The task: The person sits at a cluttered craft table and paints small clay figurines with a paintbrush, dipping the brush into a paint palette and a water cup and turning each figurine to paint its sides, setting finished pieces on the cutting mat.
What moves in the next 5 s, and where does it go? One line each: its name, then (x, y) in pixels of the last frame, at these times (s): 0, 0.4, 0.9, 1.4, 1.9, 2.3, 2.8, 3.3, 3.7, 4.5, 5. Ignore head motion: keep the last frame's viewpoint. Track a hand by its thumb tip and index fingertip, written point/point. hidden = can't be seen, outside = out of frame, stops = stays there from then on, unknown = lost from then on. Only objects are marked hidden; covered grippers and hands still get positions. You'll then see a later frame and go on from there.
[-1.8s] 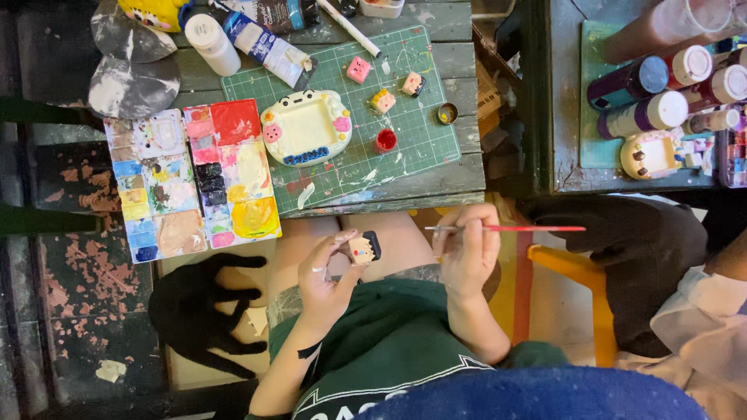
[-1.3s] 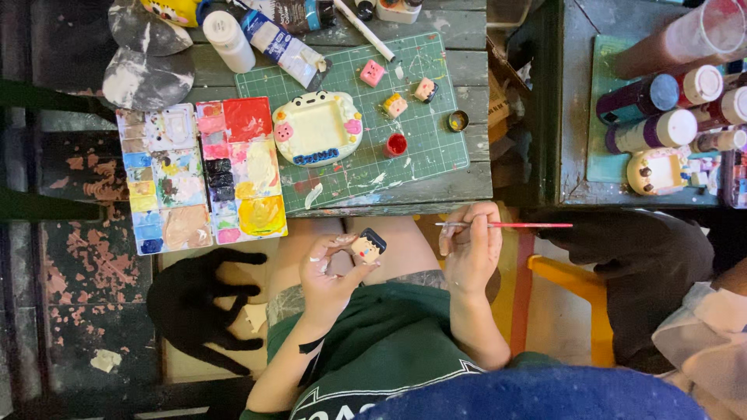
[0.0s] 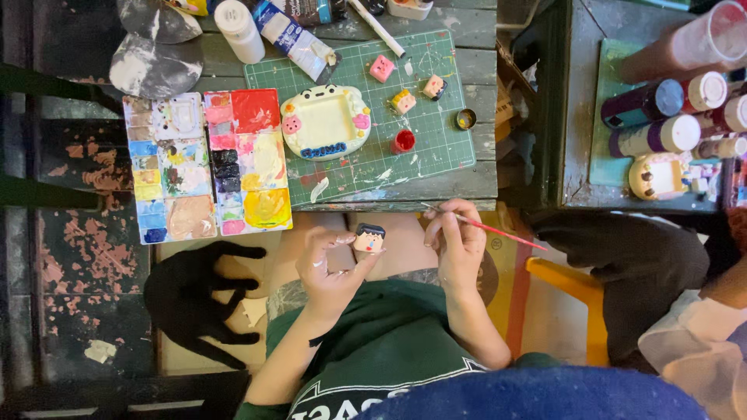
black-haired clay head figurine: (370, 239) (372, 241) (375, 238) (372, 232) (368, 204) (378, 194) (369, 182) (409, 89) (407, 89) (412, 85) (416, 82)
black-haired clay head figurine: (434, 86) (434, 86) (434, 86) (434, 86) (434, 86) (434, 86) (434, 86) (434, 86) (434, 86) (451, 106) (437, 108)
red-handled paintbrush: (484, 226) (487, 229) (515, 230) (505, 228) (499, 187) (502, 196) (503, 198) (497, 201) stops
left hand: (378, 252)/(347, 238) (382, 252)/(349, 242) (384, 251)/(354, 238) (374, 246)/(355, 232) (367, 215)/(354, 200) (378, 208)/(366, 187) (371, 196)/(358, 179) (415, 102)/(406, 81) (403, 101)/(406, 76) (411, 123)/(422, 108) (396, 142)/(393, 110)
right hand: (448, 215)/(446, 207) (452, 216)/(448, 209) (484, 214)/(478, 215) (467, 213)/(467, 216) (459, 184)/(462, 190) (462, 189)/(464, 194) (460, 190)/(462, 194) (453, 189)/(456, 191) stops

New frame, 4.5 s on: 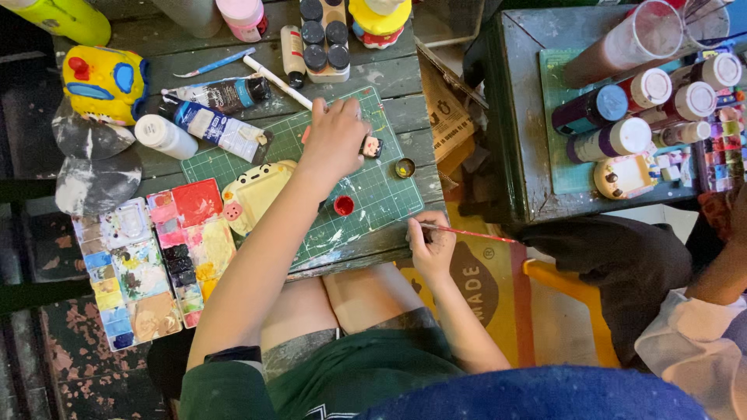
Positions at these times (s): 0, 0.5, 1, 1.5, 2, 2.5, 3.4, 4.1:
black-haired clay head figurine: (371, 147) (330, 169) (305, 264) (318, 251) (320, 245) stops
red-handled paintbrush: (461, 232) (463, 227) (477, 221) (477, 224) (484, 225) (484, 225) (493, 176) outside
left hand: (355, 156)/(363, 139) (327, 191)/(312, 159) (323, 266)/(292, 258) (335, 254)/(305, 258) (326, 269)/(308, 265) (324, 270)/(310, 284) (294, 267)/(291, 253) (297, 261)/(293, 250)
right hand: (412, 220)/(416, 223) (415, 217)/(419, 219) (425, 208)/(430, 210) (424, 209)/(429, 210) (429, 211)/(434, 211) (431, 207)/(437, 210) (442, 147)/(448, 153) outside

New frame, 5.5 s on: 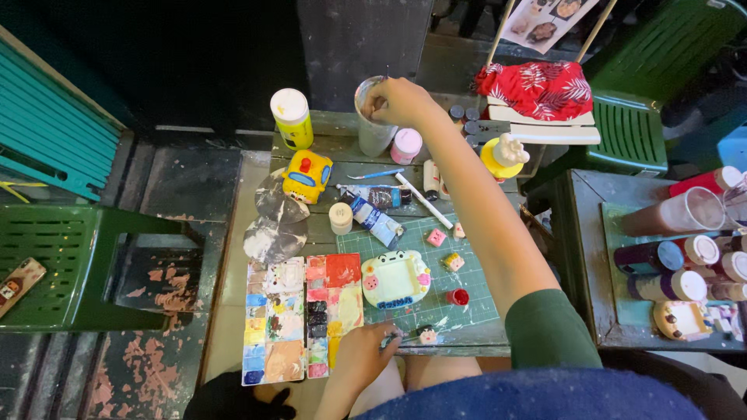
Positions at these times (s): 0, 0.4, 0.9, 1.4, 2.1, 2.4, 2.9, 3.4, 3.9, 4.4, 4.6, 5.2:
thin gray-brown paintbrush: hidden hidden hidden (375, 99) (393, 73) (413, 71) (396, 211) (382, 322) (555, 327) (495, 307) (491, 310) (520, 332)
small red paint jar: (458, 297) (458, 297) (458, 297) (458, 297) (458, 297) (458, 297) (458, 297) (458, 297) (458, 297) (458, 297) (462, 306) (429, 351)
left hand: (397, 342)/(394, 335) (397, 341)/(394, 334) (396, 341)/(395, 334) (397, 341)/(394, 334) (397, 340)/(394, 333) (399, 341)/(396, 335) (390, 384)/(385, 372) (335, 393)/(330, 389) (398, 372)/(389, 366) (458, 317)/(445, 297) (457, 317)/(448, 299) (426, 354)/(414, 335)
right hand: (374, 119)/(368, 114) (377, 121)/(368, 116) (366, 112)/(365, 99) (368, 83)/(373, 75) (396, 63)/(411, 60) (434, 62)/(440, 57) (446, 250)/(449, 250) (403, 328)/(401, 321) (535, 314)/(536, 314) (475, 303)/(485, 304) (476, 308)/(486, 309) (527, 327)/(524, 328)

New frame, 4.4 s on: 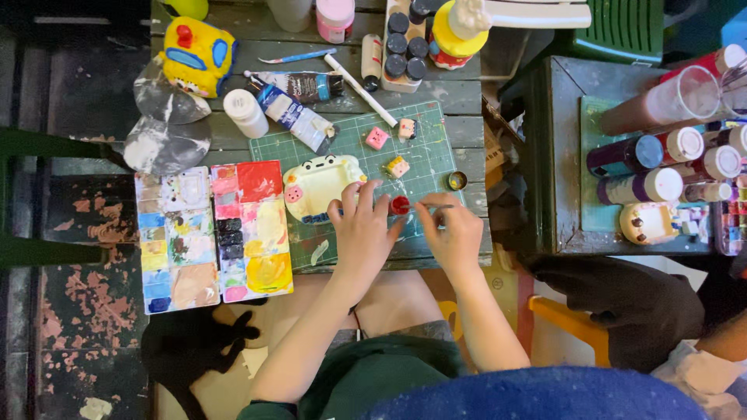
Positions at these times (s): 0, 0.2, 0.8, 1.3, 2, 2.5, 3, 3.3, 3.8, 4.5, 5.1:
thin gray-brown paintbrush: (439, 207) (434, 210) (464, 232) (328, 249) (308, 253) (297, 312) (315, 278) (322, 244) (306, 257) (295, 259) (511, 180)
small red paint jar: (399, 205) (401, 208) (349, 256) (216, 318) (222, 304) (234, 303) (226, 301) (224, 300) (229, 299) (228, 299) (255, 304)
left hand: (401, 222)/(385, 201) (400, 222)/(389, 203) (355, 260)/(338, 240) (245, 317)/(214, 312) (253, 302)/(217, 293) (264, 302)/(233, 292) (254, 298)/(223, 292) (253, 300)/(218, 293) (255, 300)/(223, 291) (255, 298)/(225, 290) (275, 303)/(248, 293)
right hand: (417, 204)/(428, 204) (417, 209)/(427, 209) (471, 225)/(468, 227) (312, 251)/(314, 245) (305, 256)/(306, 248) (280, 311)/(274, 305) (325, 277)/(325, 271) (324, 244)/(321, 239) (309, 260)/(305, 251) (295, 259)/(291, 254) (492, 201)/(492, 197)

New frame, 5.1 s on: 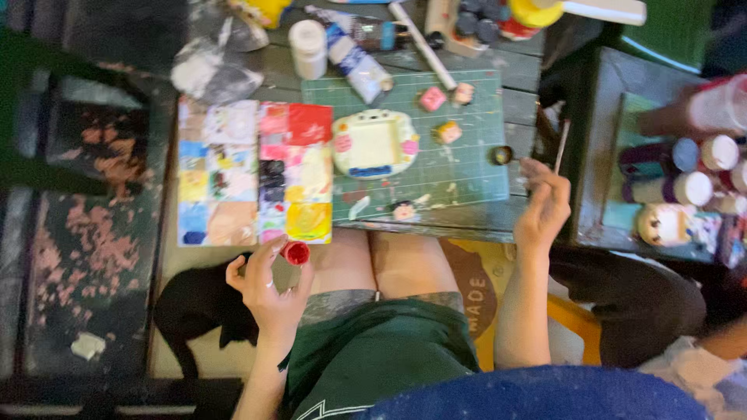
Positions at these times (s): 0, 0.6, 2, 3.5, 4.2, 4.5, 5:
thin gray-brown paintbrush: (558, 163) (503, 198) (505, 232) (568, 88) (349, 204) (339, 206) (338, 211)
small red paint jar: (295, 252) (437, 235) (452, 261) (513, 105) (501, 99) stops
small black jar lid: (502, 155) (462, 221) (467, 264) (524, 101) (517, 93) stops
left hand: (305, 257)/(282, 242) (426, 244)/(425, 220) (432, 258)/(434, 258) (352, 254)/(339, 235) (304, 251)/(291, 236) (310, 244)/(297, 231) (312, 245)/(298, 231)
right hand: (535, 182)/(533, 179) (457, 238)/(490, 228) (469, 275)/(508, 271) (499, 113)/(538, 91) (347, 201)/(340, 198) (340, 204)/(336, 201) (343, 212)/(337, 209)

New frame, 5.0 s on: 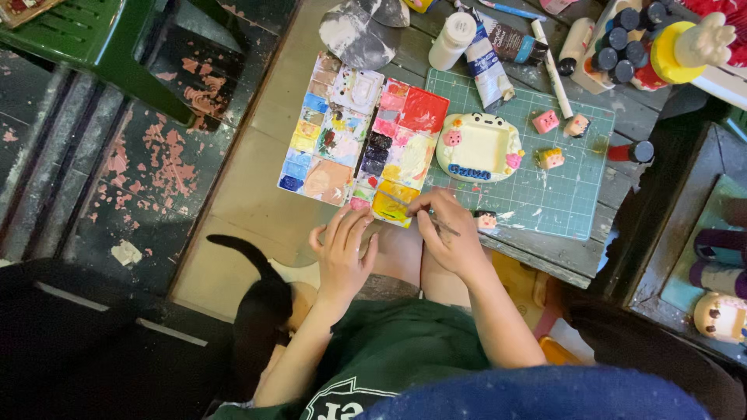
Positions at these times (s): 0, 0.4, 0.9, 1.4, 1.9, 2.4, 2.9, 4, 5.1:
black-haired clay head figurine: (486, 219) (486, 219) (486, 219) (486, 219) (486, 219) (486, 219) (486, 219) (481, 228) (465, 278)
thin gray-brown paintbrush: (418, 211) (422, 196) (412, 206) (411, 207) (409, 200) (406, 207) (411, 206) (503, 233) (543, 321)
left hand: (374, 235)/(368, 217) (374, 234)/(368, 218) (373, 236)/(368, 217) (373, 236)/(367, 218) (372, 236)/(368, 218) (372, 234)/(367, 217) (372, 235)/(369, 218) (362, 239)/(358, 224) (460, 289)/(459, 260)
right hand: (422, 214)/(417, 209) (414, 198)/(418, 193) (402, 207)/(399, 199) (403, 205)/(398, 201) (397, 195)/(397, 188) (392, 205)/(393, 194) (403, 207)/(402, 193) (507, 233)/(502, 217) (514, 303)/(516, 300)

